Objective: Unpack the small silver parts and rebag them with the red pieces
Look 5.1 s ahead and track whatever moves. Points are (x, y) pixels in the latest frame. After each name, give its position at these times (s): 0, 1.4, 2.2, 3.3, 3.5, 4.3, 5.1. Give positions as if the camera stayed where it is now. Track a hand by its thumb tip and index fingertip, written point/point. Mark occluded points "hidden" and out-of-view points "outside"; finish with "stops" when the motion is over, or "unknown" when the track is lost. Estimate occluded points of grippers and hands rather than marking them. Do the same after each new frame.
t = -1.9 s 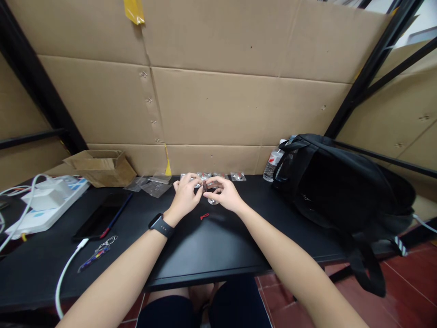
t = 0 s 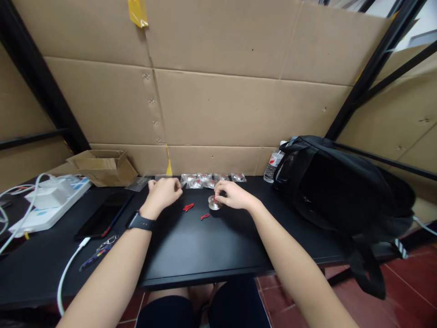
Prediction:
round silver metal disc: (215, 200) (211, 186) (218, 185) (216, 197) (214, 199) (208, 195) (208, 195)
round silver metal disc: (214, 206) (212, 190) (219, 188) (215, 200) (213, 201) (208, 197) (208, 197)
small clear plastic bag: hidden (201, 187) (198, 192) (206, 196) (206, 197) (206, 200) (208, 202)
left hand: (179, 190)/(180, 192) (206, 184)/(207, 186) (202, 200)/(199, 197) (204, 213)/(212, 210) (203, 213)/(213, 211) (198, 213)/(210, 212) (201, 203)/(202, 200)
right hand: (217, 199)/(218, 200) (211, 184)/(214, 185) (212, 193)/(211, 181) (215, 209)/(217, 201) (215, 206)/(214, 202) (208, 197)/(212, 190) (214, 202)/(211, 198)

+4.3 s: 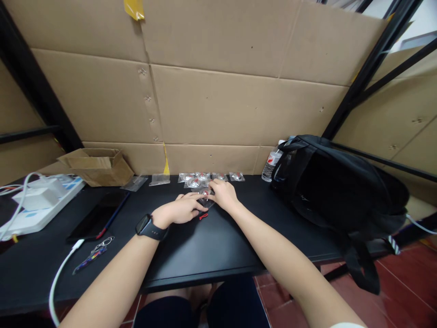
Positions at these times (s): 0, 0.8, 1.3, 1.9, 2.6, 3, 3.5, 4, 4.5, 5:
round silver metal disc: (207, 195) (206, 194) (207, 189) (204, 194) (208, 189) (228, 183) (227, 182) hidden hidden hidden
round silver metal disc: (206, 197) (206, 197) (207, 191) (204, 196) (208, 191) (228, 184) (227, 184) hidden hidden hidden
round silver metal disc: hidden hidden (228, 201) (228, 201) (228, 201) (228, 201) (227, 200) (222, 194) (208, 191) (208, 189)
small clear plastic bag: (205, 200) (206, 201) (207, 190) (204, 195) (206, 190) (227, 184) (227, 183) hidden hidden hidden
small red plastic piece: hidden hidden hidden hidden hidden (190, 206) (189, 203) (198, 197) (205, 191) (205, 190)
left hand: (196, 213)/(209, 212) (199, 202)/(201, 200) (200, 194)/(198, 194) (194, 197)/(200, 195) (200, 192)/(200, 195) (191, 195)/(193, 196) (186, 206)/(185, 208) (195, 197)/(195, 197) (205, 191)/(205, 192) (204, 189)/(205, 190)
right hand: (207, 197)/(210, 190) (212, 202)/(209, 197) (214, 194)/(215, 193) (213, 194)/(204, 188) (209, 194)/(208, 190) (233, 184)/(234, 181) (231, 209)/(227, 198) (224, 203)/(222, 193) (208, 199)/(207, 186) (205, 197)/(205, 185)

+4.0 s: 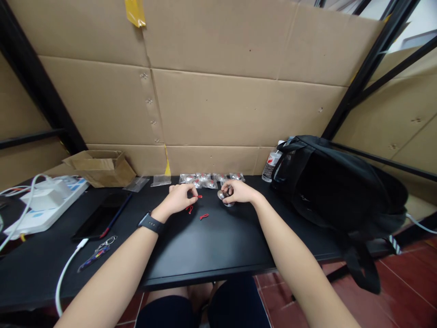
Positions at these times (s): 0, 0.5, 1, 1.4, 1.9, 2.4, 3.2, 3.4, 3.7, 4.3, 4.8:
round silver metal disc: (222, 194) (208, 191) (208, 189) (205, 188) (207, 190) (209, 189) (213, 197) stops
round silver metal disc: (228, 202) (228, 202) (228, 202) (228, 202) (228, 202) (228, 202) (228, 202) (228, 202) (229, 200) (209, 186) (208, 187)
small red plastic piece: (203, 217) (203, 217) (203, 217) (203, 217) (203, 217) (203, 217) (203, 217) (206, 216) (207, 209) (205, 186) (205, 186)
small red plastic piece: (199, 197) (205, 191) (206, 191) (206, 191) (207, 191) (210, 192) (213, 194) (211, 196) stops
left hand: (196, 197)/(196, 197) (205, 192)/(205, 192) (205, 189)/(205, 191) (203, 189)/(205, 190) (205, 190)/(205, 191) (206, 192)/(207, 182) (205, 197)/(203, 193) (207, 218)/(204, 214) (208, 208)/(205, 211) (205, 189)/(206, 189) (204, 188)/(205, 187)
right hand: (225, 203)/(223, 193) (208, 199)/(207, 186) (205, 197)/(206, 185) (204, 193)/(203, 188) (207, 183)/(205, 195) (207, 191)/(207, 194) (212, 193)/(213, 195) (216, 197)/(215, 192) (230, 209)/(227, 200) (209, 195)/(210, 183) (207, 195)/(208, 185)

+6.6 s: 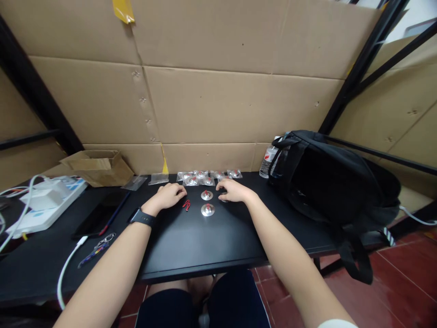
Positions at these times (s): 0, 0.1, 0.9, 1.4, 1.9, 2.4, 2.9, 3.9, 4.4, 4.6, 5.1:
round silver metal disc: (207, 195) (207, 195) (208, 196) (210, 194) (204, 184) (204, 185) (205, 185) (214, 182) stops
round silver metal disc: (208, 210) (208, 210) (208, 210) (204, 204) (201, 183) (201, 184) (202, 184) (213, 184) stops
small clear plastic bag: (159, 179) (159, 179) hidden hidden hidden hidden hidden (188, 184) (189, 185) (189, 184) (197, 189)
left hand: (185, 193)/(185, 195) (177, 189)/(179, 186) (205, 195)/(207, 190) (206, 199)/(205, 204) (200, 183)/(201, 183) (199, 183)/(199, 182) (200, 184)/(198, 183) (191, 191)/(190, 192) (197, 191)/(197, 187) (197, 193)/(197, 193) (200, 200)/(200, 202)
right hand: (220, 198)/(215, 191) (218, 195)/(212, 187) (211, 194)/(208, 196) (213, 191)/(212, 193) (204, 181)/(206, 183) (203, 186)/(203, 177) (201, 189)/(200, 177) (209, 190)/(208, 177) (211, 188)/(210, 175) stops

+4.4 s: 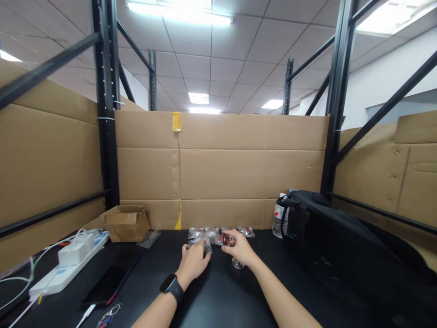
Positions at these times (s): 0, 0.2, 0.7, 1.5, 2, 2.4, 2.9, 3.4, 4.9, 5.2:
round silver metal disc: (228, 240) (227, 239) (227, 240) (226, 253) (227, 260) (224, 254) (226, 260) (225, 260) (222, 259) (217, 262)
round silver metal disc: (227, 241) (226, 241) (226, 241) (224, 255) (225, 262) (222, 255) (224, 262) (224, 261) (221, 260) (216, 263)
small clear plastic bag: (202, 244) (201, 242) (210, 248) (214, 254) (216, 255) (214, 252) (216, 255) (216, 254) (214, 255) (212, 256)
left hand: (208, 252)/(208, 246) (208, 254)/(208, 255) (211, 264)/(211, 266) (213, 275)/(220, 269) (213, 275)/(220, 269) (213, 275)/(219, 266) (212, 281)/(221, 272) (212, 280)/(222, 270) (212, 283)/(221, 271) (211, 285)/(222, 274)
right hand: (223, 248)/(221, 233) (223, 249)/(221, 233) (224, 250)/(220, 233) (227, 264)/(224, 254) (229, 275)/(226, 265) (223, 265)/(221, 254) (227, 273)/(225, 264) (229, 272)/(227, 265) (226, 267)/(224, 262) (220, 266)/(217, 263)

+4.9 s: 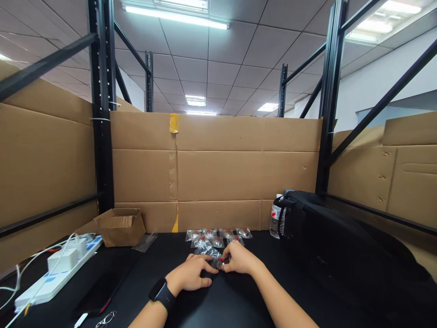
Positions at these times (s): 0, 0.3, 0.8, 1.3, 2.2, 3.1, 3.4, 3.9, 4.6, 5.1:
round silver metal disc: (220, 261) (215, 264) (216, 260) (214, 259) (215, 255) (217, 253) (214, 245) (214, 255) (215, 243) (229, 240)
round silver metal disc: (218, 262) (213, 266) (215, 262) (213, 261) (215, 257) (216, 255) (214, 248) (214, 257) (214, 244) (229, 242)
small clear plastic bag: (212, 257) (210, 258) (211, 256) (210, 256) (213, 258) (217, 262) (214, 248) (214, 256) (213, 244) (229, 240)
left hand: (210, 286)/(219, 273) (209, 288)/(219, 276) (209, 288)/(220, 274) (209, 278)/(217, 269) (207, 282)/(217, 272) (208, 270)/(212, 262) (206, 253)/(205, 254) (211, 265)/(208, 257) (207, 250)/(208, 254) (196, 273)/(193, 273)
right hand: (224, 269)/(221, 264) (218, 269)/(214, 265) (222, 266)/(219, 264) (219, 266)/(218, 265) (219, 258)/(216, 251) (221, 253)/(216, 250) (221, 252)/(221, 254) (218, 266)/(213, 255) (218, 250)/(216, 249) (236, 235)/(235, 235)

